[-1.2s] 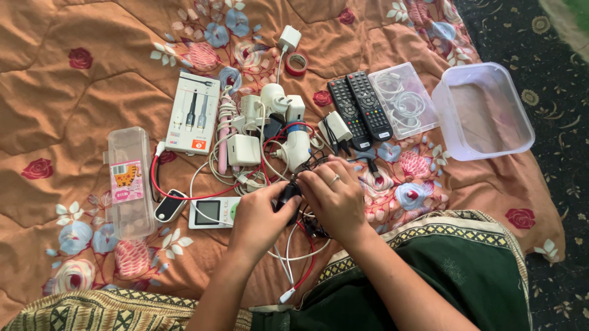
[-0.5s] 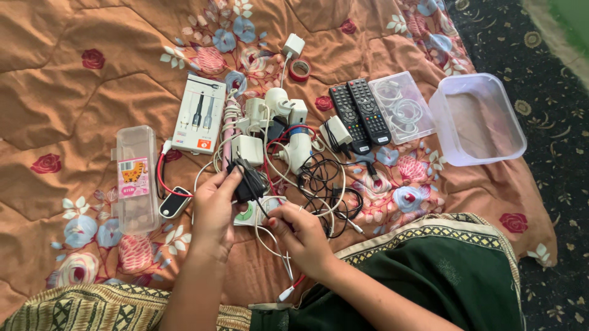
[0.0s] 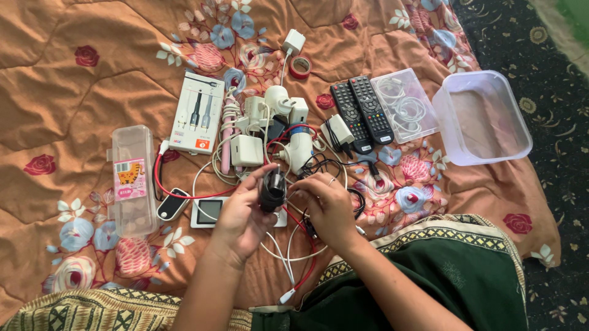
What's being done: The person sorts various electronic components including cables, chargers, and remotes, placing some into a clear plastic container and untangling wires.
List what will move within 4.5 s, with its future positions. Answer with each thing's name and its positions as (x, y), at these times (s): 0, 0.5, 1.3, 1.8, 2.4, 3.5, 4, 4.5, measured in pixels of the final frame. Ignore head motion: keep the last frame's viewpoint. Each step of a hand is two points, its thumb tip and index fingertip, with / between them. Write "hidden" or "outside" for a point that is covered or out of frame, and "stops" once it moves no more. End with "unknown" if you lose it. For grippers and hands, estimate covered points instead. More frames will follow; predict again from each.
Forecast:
black charger with wrapped cable: (272, 191) (270, 202) (292, 215) (281, 207) (273, 197) (312, 171) (301, 177) (299, 177)
left hand: (265, 188)/(273, 166) (257, 172)/(279, 184) (291, 193)/(303, 196) (279, 187)/(288, 189) (272, 183)/(273, 176) (300, 193)/(293, 173) (299, 196)/(289, 184) (297, 197)/(286, 184)
right hand: (300, 194)/(295, 189) (293, 205)/(292, 197) (309, 188)/(302, 185) (302, 188)/(302, 179) (292, 200)/(285, 192) (327, 169)/(312, 165) (314, 180)/(305, 173) (310, 181)/(299, 171)

